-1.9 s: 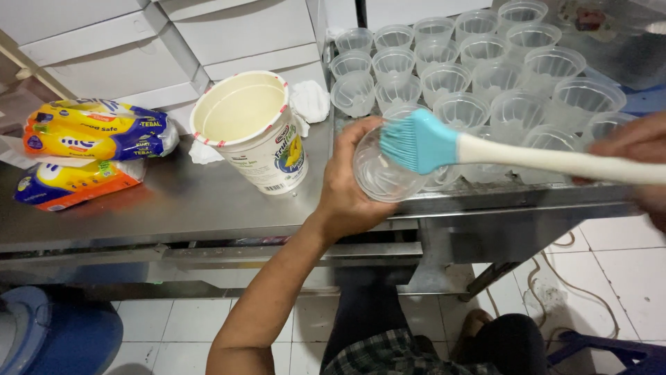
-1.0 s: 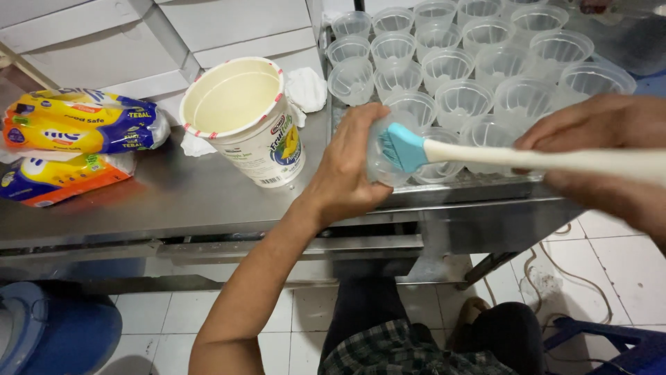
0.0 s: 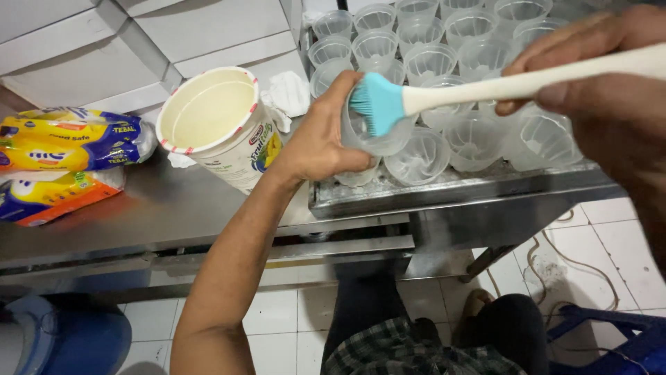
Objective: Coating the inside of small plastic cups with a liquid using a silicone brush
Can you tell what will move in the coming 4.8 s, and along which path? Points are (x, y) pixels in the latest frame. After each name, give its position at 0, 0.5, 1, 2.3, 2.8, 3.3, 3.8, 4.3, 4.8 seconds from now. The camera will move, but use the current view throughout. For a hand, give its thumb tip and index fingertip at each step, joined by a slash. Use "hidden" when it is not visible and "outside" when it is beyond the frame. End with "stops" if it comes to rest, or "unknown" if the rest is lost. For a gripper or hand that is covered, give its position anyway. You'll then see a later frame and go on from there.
silicone brush with turquoise head and white handle: (510, 87) (555, 80) (561, 90) (566, 106) (543, 114) (539, 116) (546, 119) (546, 110) (546, 106)
small clear plastic cup: (377, 119) (388, 90) (394, 82) (355, 74) (336, 96) (333, 91) (339, 107) (338, 116) (338, 116)
left hand: (371, 159)/(372, 89) (364, 118)/(390, 67) (345, 101)/(400, 57) (369, 104)/(325, 31) (357, 120)/(314, 85) (357, 116)/(310, 93) (360, 125)/(321, 96) (370, 171)/(366, 153) (371, 157)/(376, 141)
right hand: (539, 97)/(506, 81) (608, 88)/(577, 105) (606, 105)/(573, 94) (597, 123)/(577, 111) (579, 136)/(548, 131) (583, 131)/(590, 107) (588, 141)/(569, 134) (596, 129)/(578, 119) (607, 115)/(582, 121)

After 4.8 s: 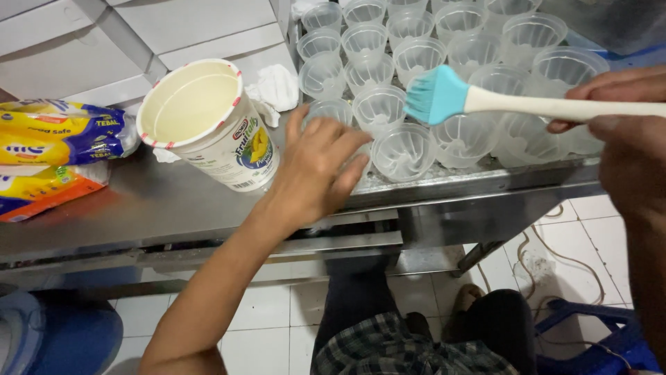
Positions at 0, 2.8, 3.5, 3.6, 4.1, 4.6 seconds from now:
silicone brush with turquoise head and white handle: (541, 106) (237, 25) (229, 115) (224, 122) (220, 109) outside
white tub with pineapple label: (208, 125) (208, 125) (214, 138) (218, 136) (191, 123) (180, 114)
small clear plastic cup: (403, 152) (238, 196) (251, 221) (258, 221) (230, 203) (160, 167)
left hand: (362, 156)/(367, 140) (224, 183)/(162, 115) (261, 224)/(227, 195) (264, 224)/(232, 195) (246, 203)/(212, 184) (139, 168)/(107, 114)
right hand: (602, 116)/(577, 121) (263, 22)/(275, 9) (230, 131)/(228, 130) (225, 142)/(228, 141) (218, 126)/(216, 133) (242, 8)/(255, 5)

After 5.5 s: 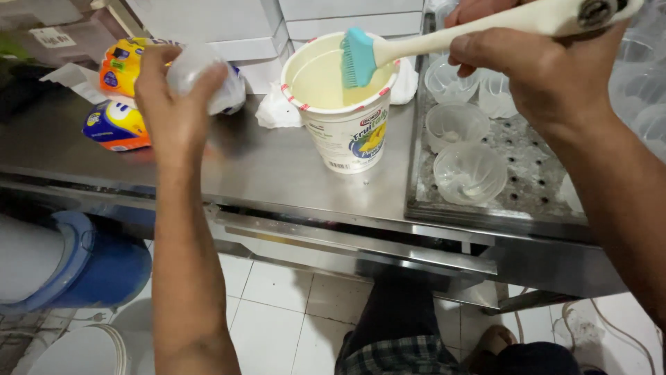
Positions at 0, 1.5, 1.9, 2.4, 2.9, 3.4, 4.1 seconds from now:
silicone brush with turquoise head and white handle: (479, 33) (466, 65) (452, 80) (497, 52) (467, 67) (501, 50) (469, 95)
small clear plastic cup: (203, 78) (328, 33) (326, 31) (330, 23) (336, 32) (336, 27) (343, 35)
left hand: (220, 68)/(187, 55) outside outside/(315, 0) outside outside outside/(306, 12) (326, 1)/(332, 11)
right hand: (453, 44)/(462, 29) (463, 88)/(446, 82) (439, 108)/(420, 93) (461, 71)/(468, 77) (446, 89)/(434, 86) (479, 74)/(467, 79) (455, 119)/(436, 100)

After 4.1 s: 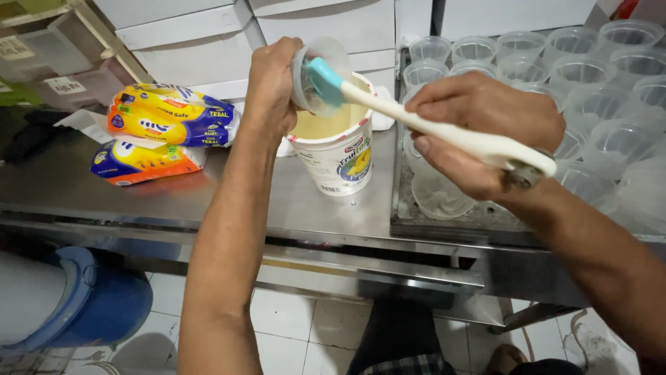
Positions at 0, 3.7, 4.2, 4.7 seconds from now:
silicone brush with turquoise head and white handle: (427, 124) hidden hidden (338, 84)
small clear plastic cup: (321, 76) hidden (473, 189) (473, 189)
small clear plastic cup: hidden (549, 188) (444, 160) (271, 206)
left hand: (303, 49)/(310, 57) (527, 213)/(511, 207) (421, 169)/(409, 160) (241, 223)/(273, 171)

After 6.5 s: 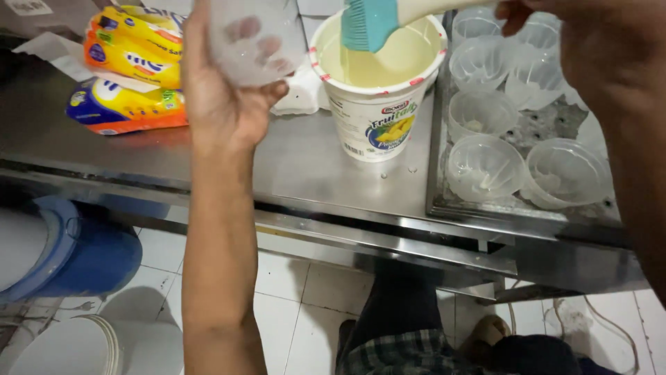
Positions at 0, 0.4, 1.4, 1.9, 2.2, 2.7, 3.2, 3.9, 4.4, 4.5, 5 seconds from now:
silicone brush with turquoise head and white handle: (432, 5) outside outside (515, 75) (497, 64) (507, 87) (526, 63) (555, 77) (549, 70) (563, 64) (569, 63)
small clear plastic cup: (255, 40) (304, 19) outside (364, 4) (366, 5) (369, 4) outside (383, 10) stops
left hand: (201, 11)/(248, 23) outside outside outside outside outside outside outside outside outside outside
right hand: outside (607, 2)/outside (533, 25)/outside (493, 93)/(481, 79) (489, 69)/(493, 69) (499, 83)/(494, 89) (512, 80)/(487, 78) (526, 81)/(537, 90) (524, 87)/(508, 82) (523, 81)/(520, 90) (530, 71)/(534, 79)

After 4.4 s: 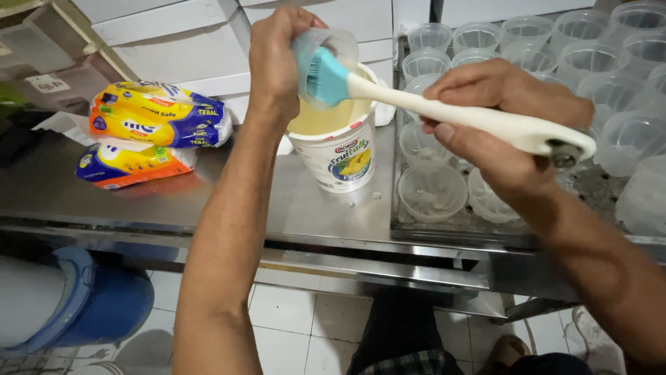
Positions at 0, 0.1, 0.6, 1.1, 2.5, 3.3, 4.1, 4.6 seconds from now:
silicone brush with turquoise head and white handle: (442, 110) (448, 106) (456, 104) (422, 84) (326, 113) stops
small clear plastic cup: (326, 65) (324, 66) (325, 64) (332, 62) outside (485, 128) (480, 140) (480, 140)
left hand: (301, 24)/(320, 32) (301, 26)/(319, 33) (303, 25)/(323, 39) (305, 31)/(312, 28) outside (466, 94)/(452, 115) (458, 96)/(446, 94) (431, 99)/(428, 92)
right hand: (429, 124)/(419, 121) (425, 120)/(426, 127) (434, 111)/(437, 117) (392, 97)/(395, 84) outside outside outside outside

